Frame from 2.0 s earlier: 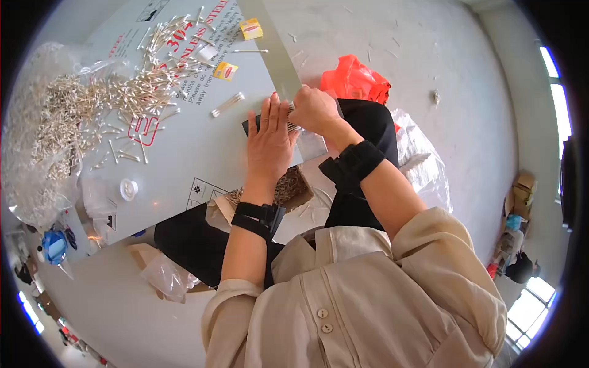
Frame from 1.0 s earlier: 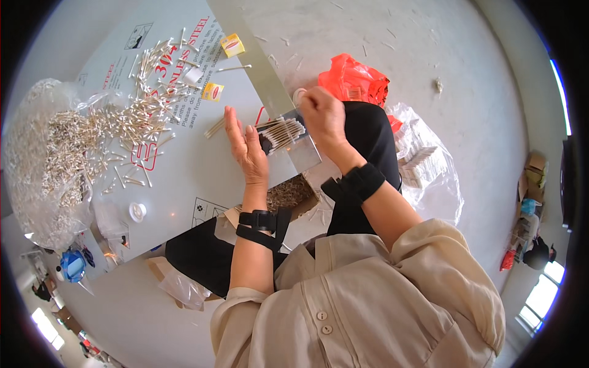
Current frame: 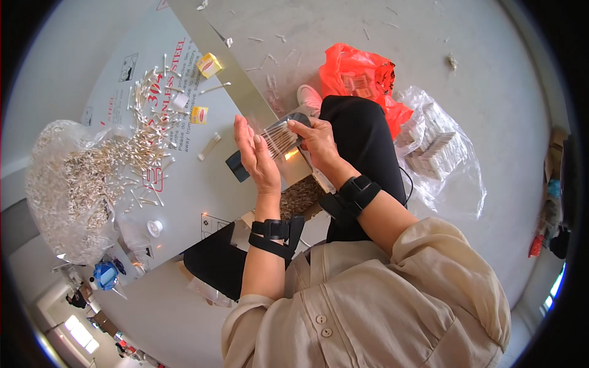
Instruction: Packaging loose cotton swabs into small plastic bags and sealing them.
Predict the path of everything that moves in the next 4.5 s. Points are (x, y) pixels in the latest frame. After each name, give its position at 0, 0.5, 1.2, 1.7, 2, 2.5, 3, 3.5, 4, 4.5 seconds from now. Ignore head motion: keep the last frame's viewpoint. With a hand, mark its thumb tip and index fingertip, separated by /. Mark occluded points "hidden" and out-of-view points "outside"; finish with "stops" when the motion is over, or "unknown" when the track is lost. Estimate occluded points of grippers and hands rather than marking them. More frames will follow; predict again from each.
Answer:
left hand: (252, 135)/(237, 117) (305, 154)/(276, 120) (289, 161)/(250, 143) (292, 168)/(262, 144) (273, 165)/(251, 149) (264, 159)/(263, 156) (264, 154)/(264, 154) (261, 155)/(259, 149) (293, 152)/(258, 131) (296, 154)/(261, 131)
right hand: (288, 121)/(289, 128) (287, 124)/(288, 128) (284, 139)/(286, 136) (291, 141)/(298, 143) (287, 138)/(293, 140) (285, 136)/(292, 138) (285, 133)/(287, 135) (286, 130)/(291, 136) (283, 118)/(285, 124) (284, 124)/(284, 126)

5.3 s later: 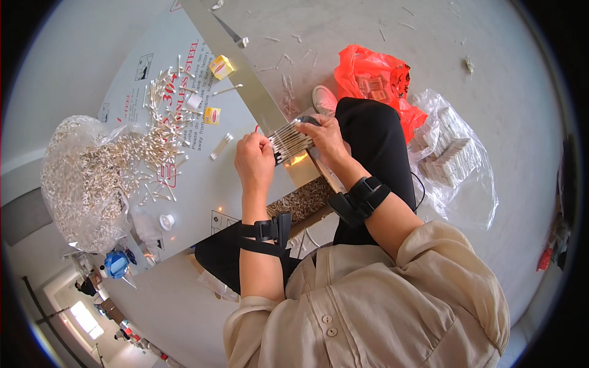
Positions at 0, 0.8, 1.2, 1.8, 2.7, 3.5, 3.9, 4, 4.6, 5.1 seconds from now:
left hand: (266, 148)/(265, 143) (266, 145)/(247, 129) (262, 152)/(245, 137) (271, 151)/(266, 147) (263, 149)/(249, 129) (264, 149)/(250, 130) (258, 151)/(244, 129) (261, 147)/(249, 126) (241, 133)/(232, 124) (211, 109)/(203, 110)
right hand: (297, 126)/(296, 128) (297, 116)/(297, 125) (310, 129)/(315, 137) (307, 130)/(317, 139) (299, 117)/(301, 129) (305, 122)/(306, 136) (300, 120)/(300, 130) (299, 121)/(298, 129) (304, 121)/(302, 128) (310, 120)/(306, 127)

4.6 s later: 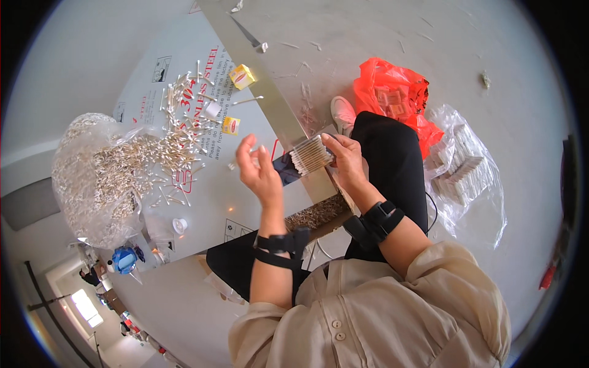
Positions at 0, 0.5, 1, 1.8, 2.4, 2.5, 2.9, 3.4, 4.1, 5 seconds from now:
yellow paper label: (231, 126) (235, 128) (242, 141) (286, 173) (288, 172) (291, 171) (293, 167) (296, 165) (307, 157) (307, 159)
left hand: (259, 147)/(250, 136) (228, 118)/(220, 118) (245, 140)/(240, 133) (281, 165)/(282, 176) (283, 168)/(282, 176) (284, 168)/(284, 175) (291, 162)/(288, 169) (285, 161)/(287, 160) (292, 156)/(284, 149) (316, 176)/(285, 154)
right hand: (322, 137)/(319, 144) (328, 136)/(324, 143) (328, 134)/(329, 137) (330, 136)/(340, 131) (312, 146)/(314, 146) (312, 145)/(314, 146) (315, 138)/(314, 145) stops

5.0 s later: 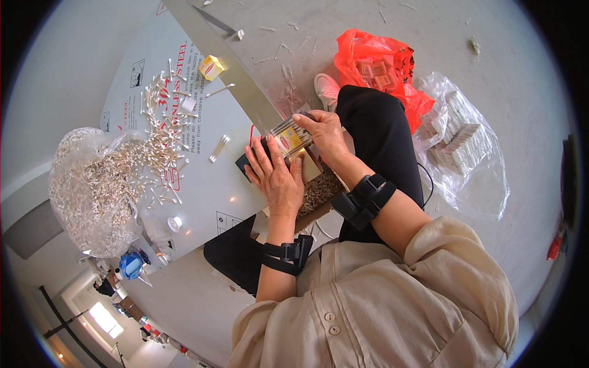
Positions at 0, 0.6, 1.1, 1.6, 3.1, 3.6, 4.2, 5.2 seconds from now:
small bunch of cotton swabs: (219, 148) (219, 148) (219, 148) (219, 148) (219, 148) (223, 156) (229, 180) (229, 176)
right hand: (293, 115)/(295, 125) (294, 116)/(294, 126) (302, 121)/(309, 133) (299, 120)/(306, 130) (301, 120)/(300, 109) (237, 147)/(231, 144) (247, 176)/(242, 171) (245, 173)/(240, 167)

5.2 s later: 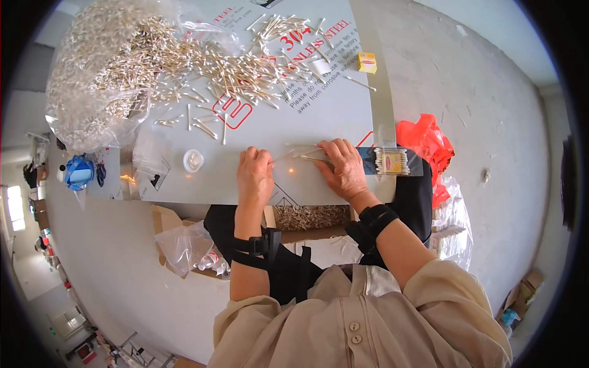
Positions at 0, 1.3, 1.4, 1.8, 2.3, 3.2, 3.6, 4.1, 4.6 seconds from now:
small bunch of cotton swabs: (311, 155) (312, 150) (311, 150) (301, 149) (303, 150) (303, 144) stops
left hand: (270, 164)/(267, 161) (225, 135)/(221, 139) (231, 135)/(228, 139) (245, 121)/(240, 113) (268, 128)/(264, 125) (296, 120)/(291, 116) (284, 111)/(282, 105) (288, 128)/(287, 121) (281, 109)/(271, 115)

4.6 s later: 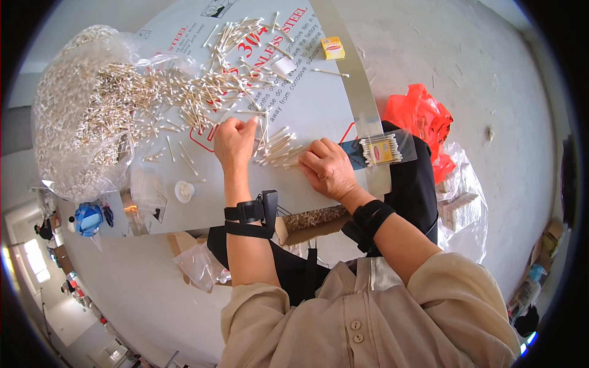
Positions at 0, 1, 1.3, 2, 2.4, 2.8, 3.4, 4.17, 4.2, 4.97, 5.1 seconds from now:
small bunch of cotton swabs: (279, 150) (289, 150) (294, 154) (295, 161) (296, 162) (300, 160) (298, 159) (312, 149) (312, 149) (302, 148) (302, 149)
left hand: (253, 120)/(245, 128) (271, 136)/(270, 129) (288, 147)/(285, 146) (266, 170)/(263, 163) (249, 169)/(248, 166) (279, 146)/(277, 141) (257, 149)/(256, 147) (312, 156)/(295, 124) (312, 156)/(295, 124) (303, 157)/(282, 126) unknown
right hand: (305, 167)/(307, 164) (306, 165)/(308, 166) (306, 166)/(306, 166) (309, 170)/(300, 137) (310, 167)/(301, 148) (316, 162)/(311, 144) (310, 147)/(302, 136) (320, 138)/(316, 132) (317, 138)/(313, 132) (312, 137)/(314, 132) (311, 136)/(314, 132)

